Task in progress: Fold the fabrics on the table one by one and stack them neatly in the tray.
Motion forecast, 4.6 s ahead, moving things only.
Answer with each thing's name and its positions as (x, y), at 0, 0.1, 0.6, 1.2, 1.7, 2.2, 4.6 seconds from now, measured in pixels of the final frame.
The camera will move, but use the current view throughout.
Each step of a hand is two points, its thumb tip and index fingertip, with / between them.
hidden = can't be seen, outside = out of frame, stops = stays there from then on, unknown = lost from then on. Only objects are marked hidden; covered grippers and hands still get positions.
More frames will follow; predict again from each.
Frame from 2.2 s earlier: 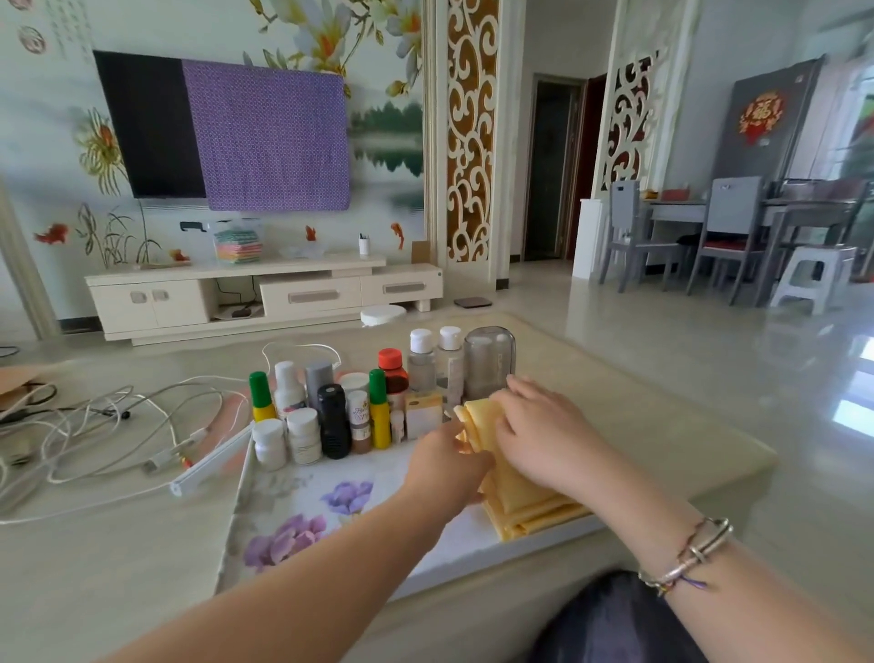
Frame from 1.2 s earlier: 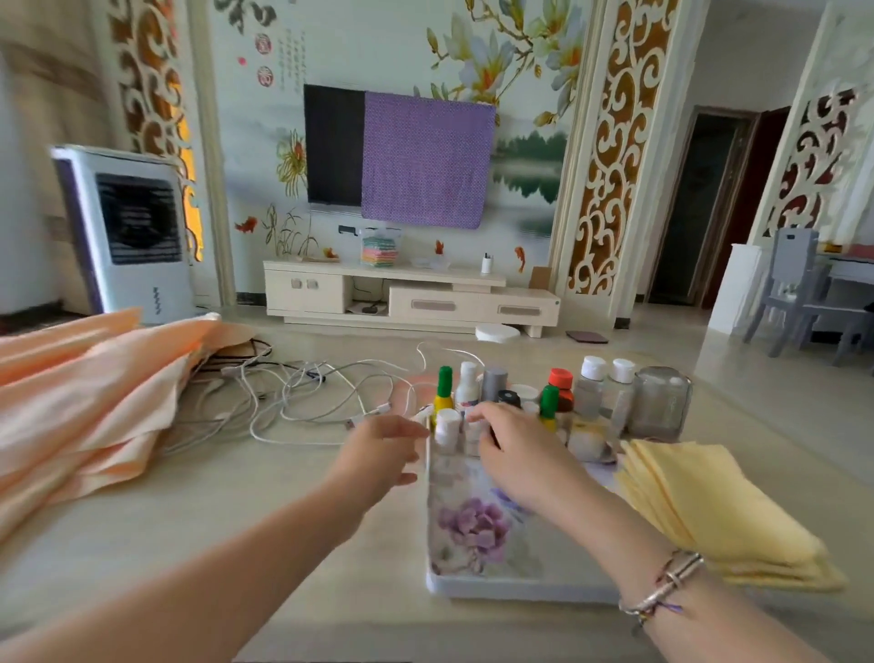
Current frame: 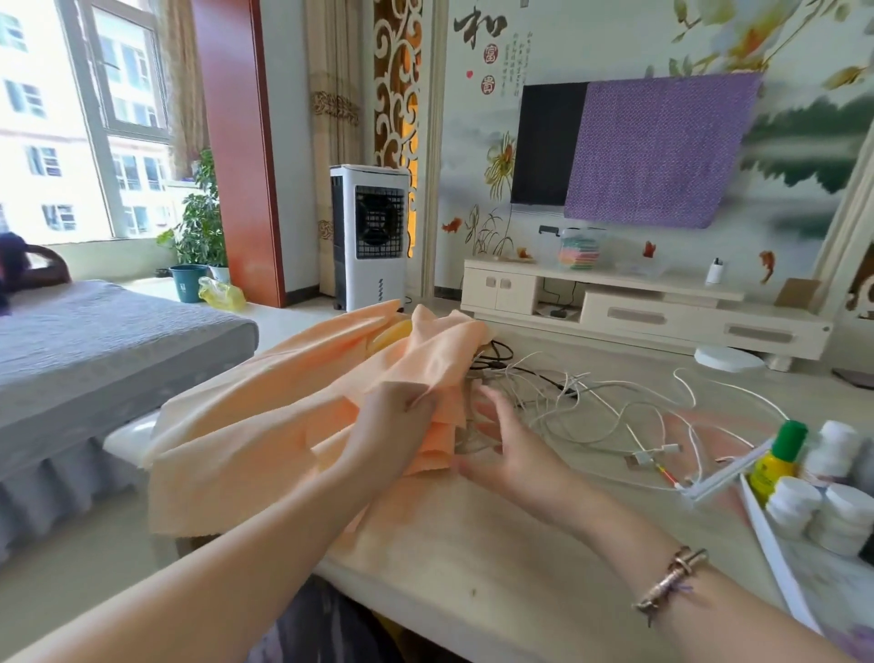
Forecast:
peach cloth: (410, 376) (431, 368) (474, 388) (529, 408) (528, 454) (588, 527) (483, 397)
left hand: (434, 388)/(445, 420) (483, 383)/(502, 415) (566, 476)/(559, 394) (660, 449)/(643, 471) (507, 372)/(532, 372) (731, 451)/(653, 385) (302, 408)/(326, 422)
right hand: (443, 459)/(464, 385) (450, 475)/(493, 370) (659, 409)/(620, 398) (716, 401)/(678, 382) (718, 365)/(691, 396) (613, 359)/(636, 381) (671, 453)/(640, 455)

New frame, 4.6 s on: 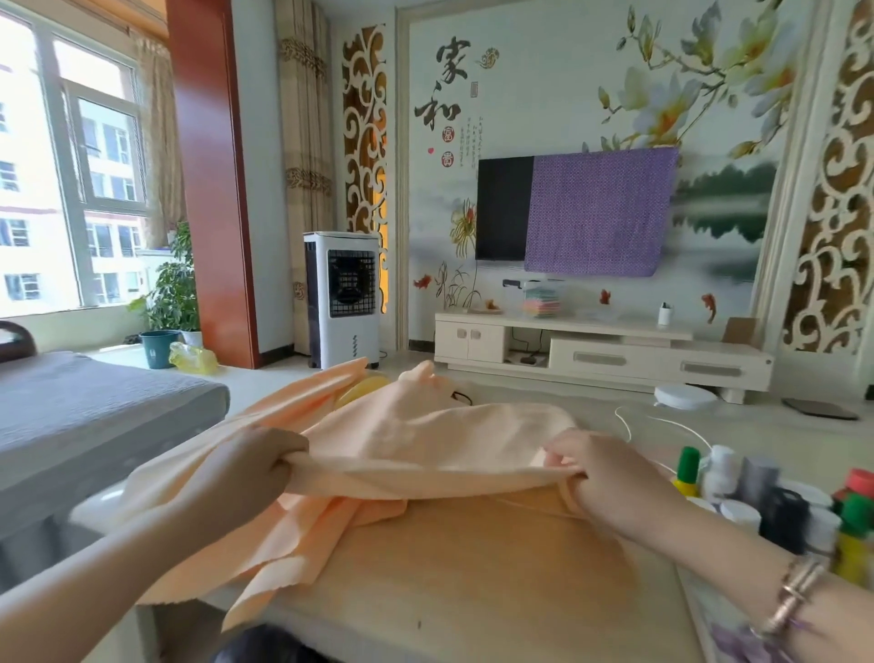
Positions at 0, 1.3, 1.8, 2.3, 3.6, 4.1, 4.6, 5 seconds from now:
peach cloth: (430, 444) (414, 512) (463, 518) (455, 515) (448, 504) (455, 496) (461, 512) (461, 511)
left hand: (265, 465)/(286, 476) (330, 442)/(317, 447) (432, 445)/(432, 427) (440, 473)/(427, 440) stops
right hand: (580, 481)/(554, 485) (504, 444)/(514, 447) (566, 456)/(570, 440) (597, 515)/(624, 526) (582, 531)/(591, 509) (660, 460)/(637, 470) (609, 495)/(620, 504) (637, 485)/(592, 447)

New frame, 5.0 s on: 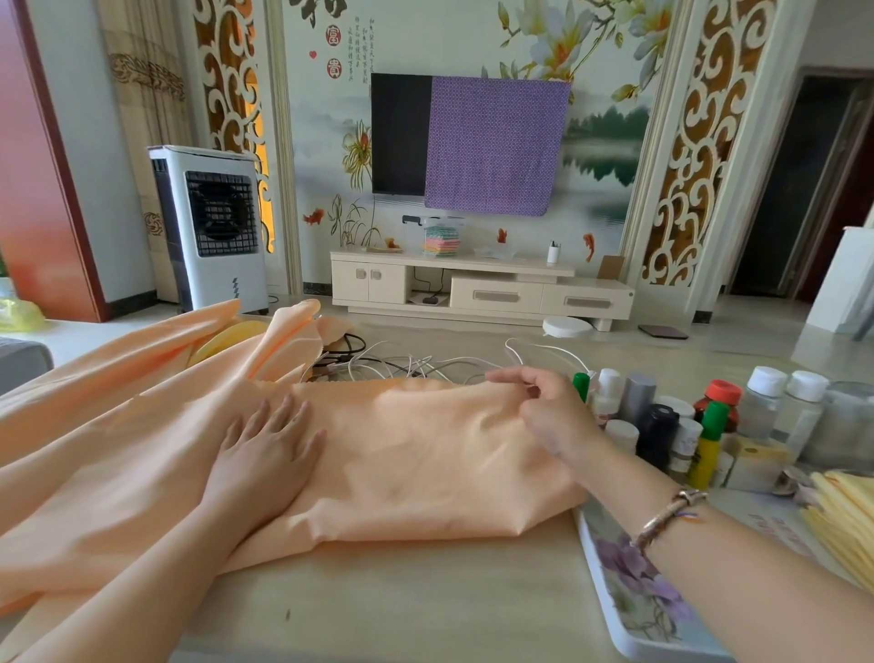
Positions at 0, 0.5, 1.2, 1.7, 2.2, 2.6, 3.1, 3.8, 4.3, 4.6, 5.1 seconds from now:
peach cloth: (348, 468) (347, 467) (300, 461) (281, 561) (265, 567) (261, 550) (278, 518) (268, 522) (306, 529) (325, 525) (313, 535)
left hand: (319, 426)/(307, 392) (352, 454)/(359, 416) (195, 518)/(263, 479) (151, 513)/(111, 542) (138, 518)/(87, 559) (139, 512)/(112, 522) (140, 468)/(144, 469) (422, 511)/(413, 451) (489, 519)/(481, 449) (474, 509)/(477, 462) (338, 444)/(350, 496)
right hand: (532, 417)/(490, 382) (459, 469)/(448, 425) (471, 467)/(439, 467) (456, 478)/(437, 478) (387, 450)/(391, 444) (391, 446)/(397, 434) (441, 436)/(434, 415) (490, 452)/(524, 405) (492, 388)/(491, 369) (434, 417)/(439, 386) (341, 508)/(360, 455)

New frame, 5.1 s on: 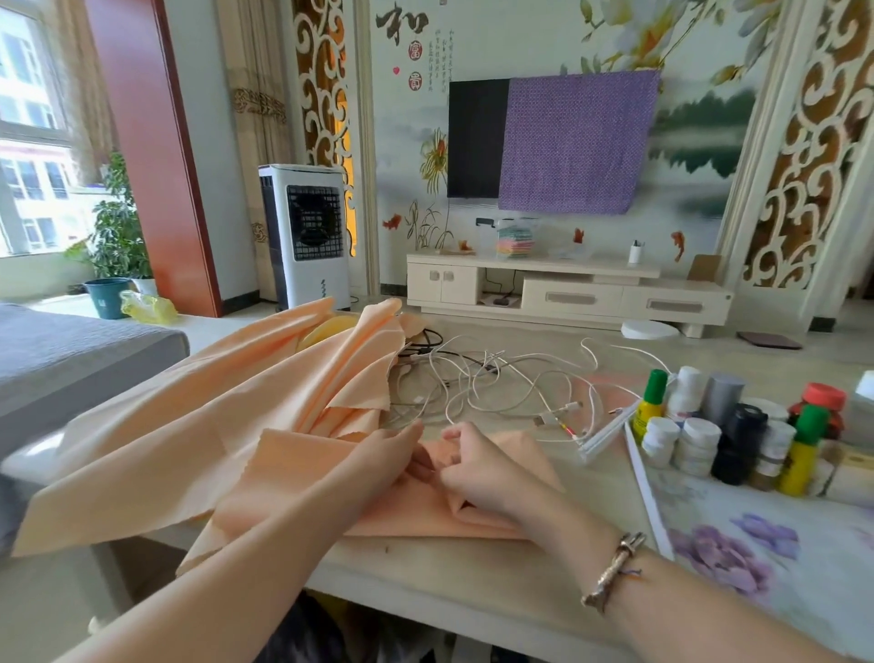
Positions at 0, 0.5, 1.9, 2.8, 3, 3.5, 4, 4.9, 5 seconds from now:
peach cloth: (403, 492) (403, 494) (472, 504) (507, 488) (517, 485) outside outside outside outside
left hand: (424, 419)/(434, 463) (413, 462)/(408, 466) (475, 432)/(474, 436) (526, 528)/(531, 467) (544, 542)/(535, 451) (850, 362)/(842, 363) outside (847, 479)/(830, 444) (750, 444)/(771, 430)
right hand: (427, 472)/(441, 431) (435, 448)/(424, 431) (510, 400)/(484, 419) (528, 473)/(576, 431) (537, 468)/(557, 432) outside outside outside outside/(848, 383)

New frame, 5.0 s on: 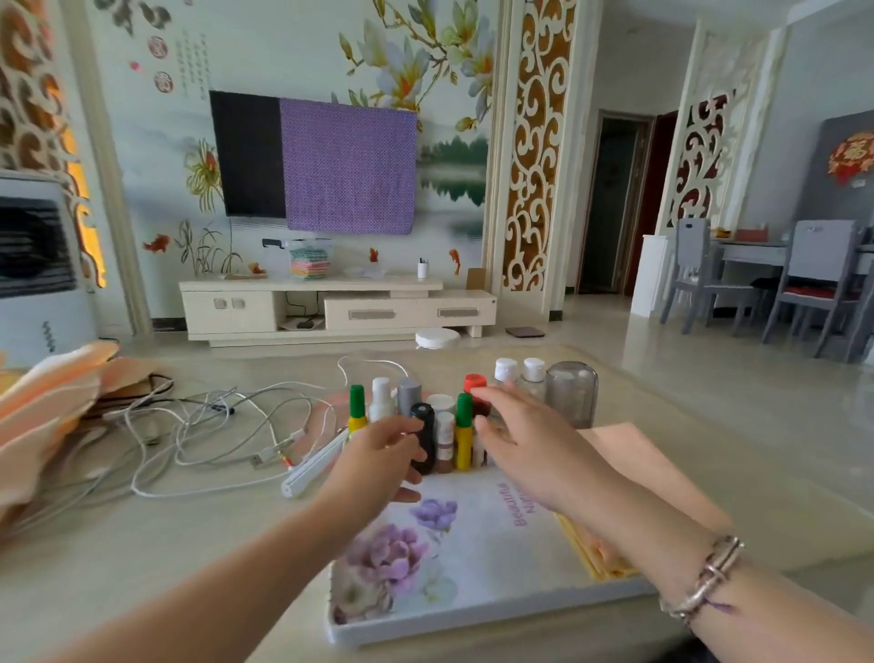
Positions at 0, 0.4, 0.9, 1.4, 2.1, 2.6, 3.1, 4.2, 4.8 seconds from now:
peach cloth: (34, 431) (34, 431) outside outside outside outside (20, 446) outside outside
left hand: (407, 442)/(426, 425) outside outside outside/(36, 481) (70, 413)/(76, 418) outside outside outside outside
right hand: (472, 410)/(462, 377) (130, 447)/(128, 428) outside (72, 455)/(48, 473) (274, 469)/(260, 455) (71, 384)/(136, 398) (172, 361)/(137, 373) (180, 455)/(187, 472) (203, 477)/(218, 488)

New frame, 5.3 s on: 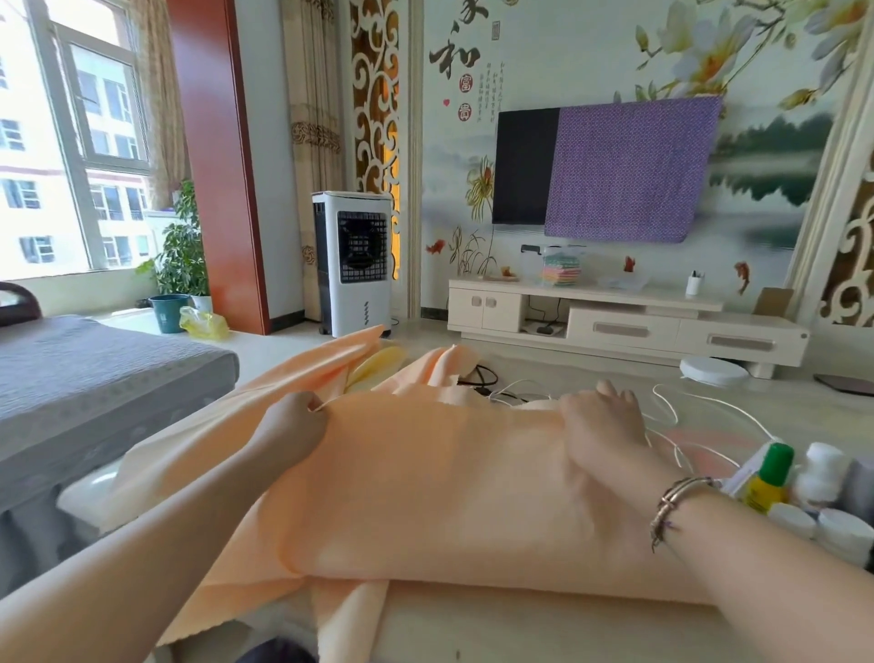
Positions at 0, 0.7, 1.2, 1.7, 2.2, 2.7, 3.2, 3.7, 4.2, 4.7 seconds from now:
peach cloth: (451, 492) (430, 499) (424, 492) (415, 504) (407, 509) (394, 508) (390, 500) (394, 496) (460, 491) (452, 485)
left hand: (318, 408)/(324, 413) (290, 522)/(285, 512) (270, 499)/(265, 486) (322, 448)/(298, 435) (319, 427)/(312, 421) (319, 397)/(315, 392) (297, 401)/(294, 412) (303, 404)/(304, 384) (445, 431)/(435, 408) (446, 435)/(436, 410)
right hand: (586, 421)/(563, 412) (458, 484)/(471, 449) (459, 494)/(472, 452) (418, 446)/(414, 421) (424, 429)/(436, 428) (424, 420)/(425, 419) (442, 393)/(439, 397) (441, 389)/(446, 380) (573, 416)/(598, 411) (613, 436)/(623, 418)

